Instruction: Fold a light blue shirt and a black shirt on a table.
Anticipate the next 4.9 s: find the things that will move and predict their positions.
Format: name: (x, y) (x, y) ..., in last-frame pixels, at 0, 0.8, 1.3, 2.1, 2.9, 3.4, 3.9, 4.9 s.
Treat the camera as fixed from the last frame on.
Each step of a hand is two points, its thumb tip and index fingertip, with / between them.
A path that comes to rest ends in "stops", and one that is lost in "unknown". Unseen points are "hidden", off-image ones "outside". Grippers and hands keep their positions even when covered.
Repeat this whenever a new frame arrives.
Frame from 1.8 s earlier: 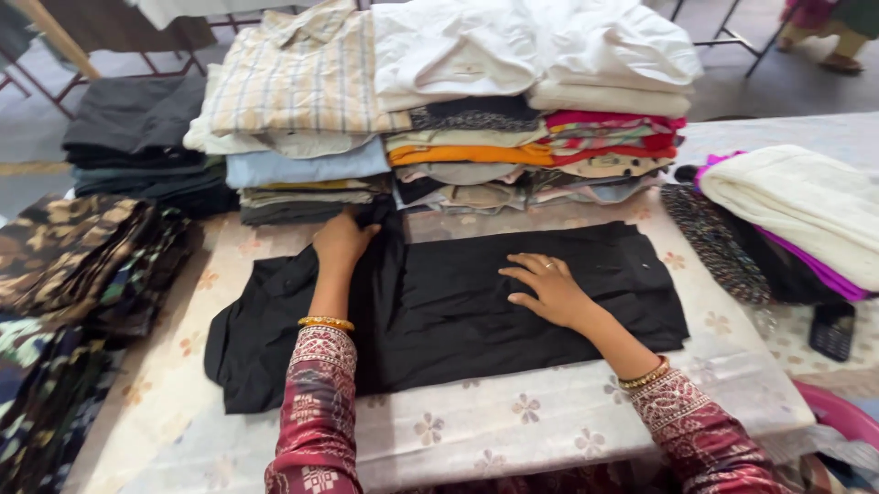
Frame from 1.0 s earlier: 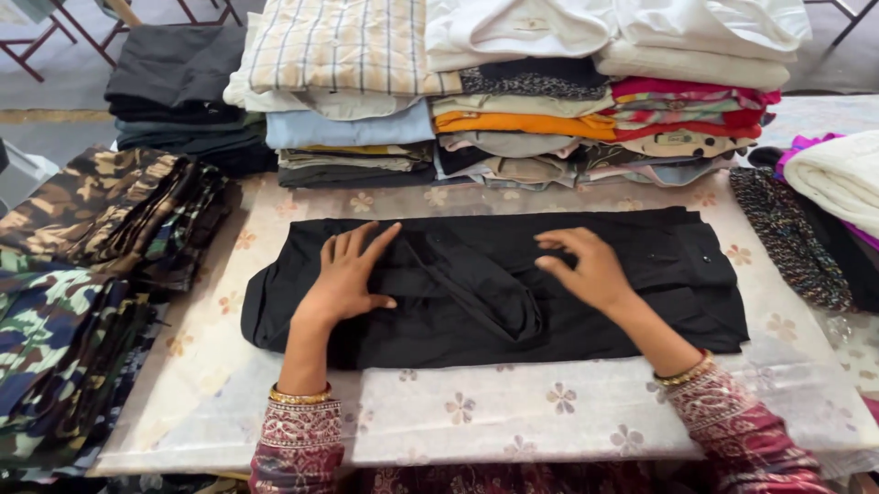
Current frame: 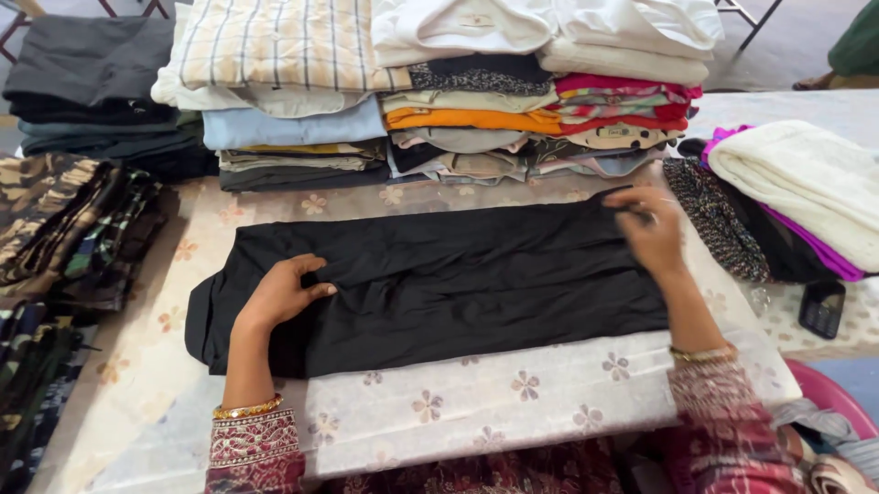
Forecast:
black collared shirt: (439, 288) (430, 292) (428, 291) (426, 294) (421, 298) (420, 294) (445, 287) (463, 285)
left hand: (332, 292)/(323, 264) (325, 299)/(322, 276) (324, 301)/(322, 277) (324, 303)/(320, 277) (324, 305)/(324, 286) (309, 311)/(314, 297) (279, 325)/(287, 312) (260, 332)/(256, 325)
right hand: (627, 214)/(619, 198) (654, 263)/(638, 248) (702, 252)/(694, 246) (666, 256)/(658, 242) (658, 315)/(655, 290) (681, 292)/(673, 287) (701, 294)/(694, 288) (683, 286)/(677, 284)

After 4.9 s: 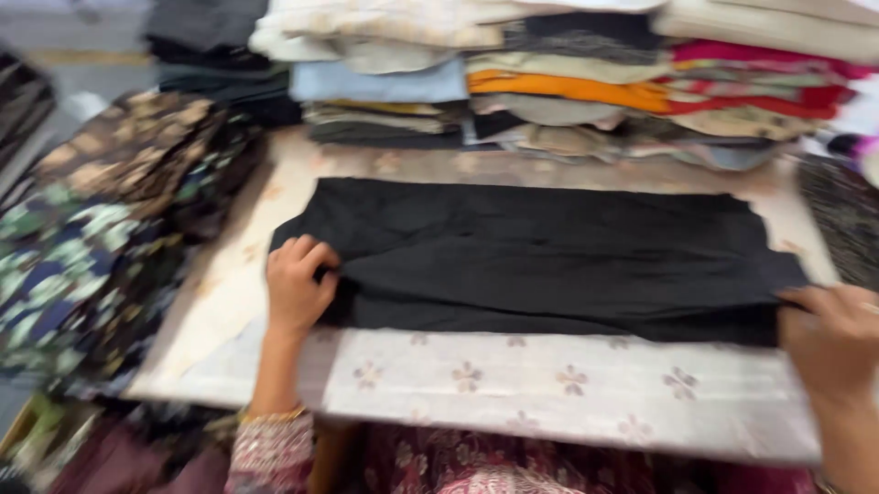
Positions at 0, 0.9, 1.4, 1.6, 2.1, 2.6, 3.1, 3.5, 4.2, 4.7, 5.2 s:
black collared shirt: (529, 261) (494, 259) (487, 262) (488, 264) (493, 259) (485, 264) (490, 266) (496, 267) (462, 275) stops
left hand: (332, 271)/(329, 263) (349, 270)/(354, 260) (421, 252)/(425, 231) (432, 242)/(436, 229) (522, 256)/(538, 241) (535, 297)/(552, 255) (641, 304)/(661, 260) (657, 243)/(661, 222) (605, 227)/(654, 241) (571, 219)/(590, 211) (632, 251)/(641, 223)
right hand: (796, 308)/(788, 303) (780, 363)/(768, 356) (760, 297)/(797, 271) (762, 304)/(800, 265) (644, 297)/(661, 246) (737, 288)/(768, 251) (728, 280)/(778, 226) (739, 273)/(776, 223) (636, 274)/(648, 208) (588, 294)/(600, 234) (578, 317)/(596, 270)

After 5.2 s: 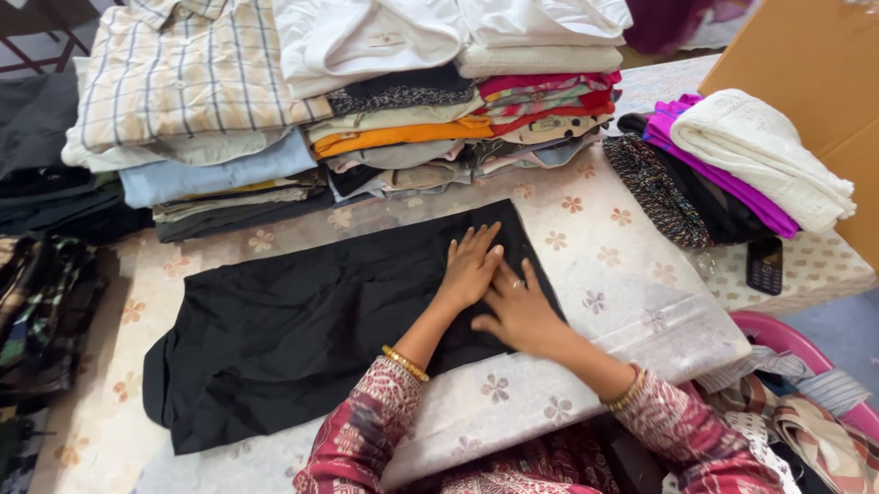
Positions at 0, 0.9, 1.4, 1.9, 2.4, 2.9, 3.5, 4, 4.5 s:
black collared shirt: (357, 324) (364, 311) (303, 327) (301, 331) (306, 335) (287, 335) (277, 331) (280, 334) (272, 325)
left hand: (501, 251)/(500, 225) (463, 267)/(462, 246) (331, 298)/(314, 261) (228, 301)/(240, 273) (245, 310)/(242, 298) (185, 306)/(205, 282) (176, 312)/(166, 296) (188, 348)/(171, 307) (252, 327)/(224, 293)
right hand: (478, 325)/(479, 278) (484, 262)/(480, 206) (337, 323)/(313, 283) (334, 321)/(292, 312) (321, 305)/(298, 318) (234, 309)/(217, 321) (201, 344)/(171, 333) (267, 340)/(242, 300) (291, 379)/(258, 341)

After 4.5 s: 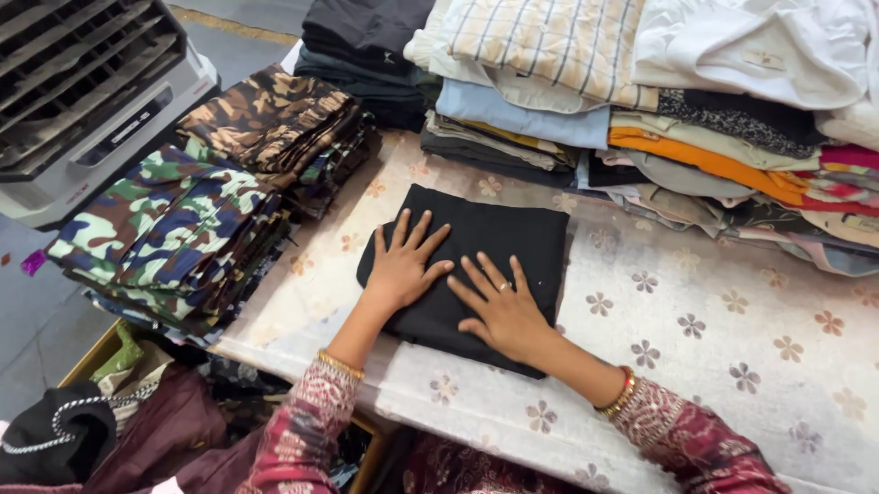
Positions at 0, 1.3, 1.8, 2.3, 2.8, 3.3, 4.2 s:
black collared shirt: (467, 274) (455, 284) (470, 284) (504, 297) (615, 318) (573, 309) (576, 307)
left hand: (451, 266)/(445, 226) (365, 273)/(379, 239) (426, 310)/(439, 285) (462, 360)/(478, 293) (516, 334)/(526, 308) (502, 274)/(502, 229) (543, 309)/(565, 270)
right hand: (459, 327)/(452, 280) (568, 327)/(531, 293) (553, 297)/(518, 278) (592, 287)/(573, 282) (644, 194)/(650, 168) (648, 259)/(666, 230) (623, 337)/(631, 298)

